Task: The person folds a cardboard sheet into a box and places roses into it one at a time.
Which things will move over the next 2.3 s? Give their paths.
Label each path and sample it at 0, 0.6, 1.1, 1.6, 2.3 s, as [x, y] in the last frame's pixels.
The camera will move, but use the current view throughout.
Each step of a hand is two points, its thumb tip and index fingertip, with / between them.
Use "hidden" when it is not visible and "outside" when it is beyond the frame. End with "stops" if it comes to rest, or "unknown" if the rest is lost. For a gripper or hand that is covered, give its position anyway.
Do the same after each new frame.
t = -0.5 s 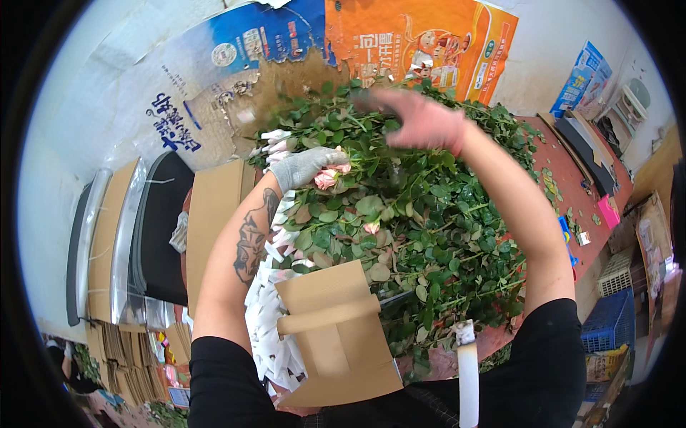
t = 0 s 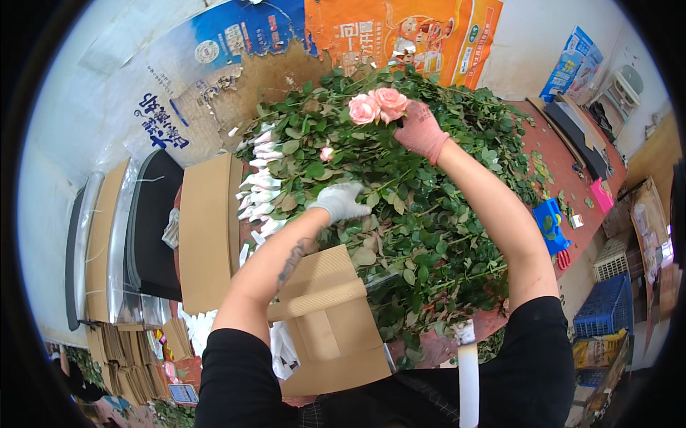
bunch of pink roses: [388, 111] [444, 166] hidden [601, 355] hidden
left hand: [361, 206]/[354, 193] [378, 180]/[389, 195] [293, 190]/[290, 170] [281, 190]/[283, 174] [292, 197]/[292, 186]
right hand: [389, 126]/[382, 110] [465, 154]/[457, 140] [657, 305]/[662, 302] [597, 354]/[600, 351] [580, 250]/[584, 233]

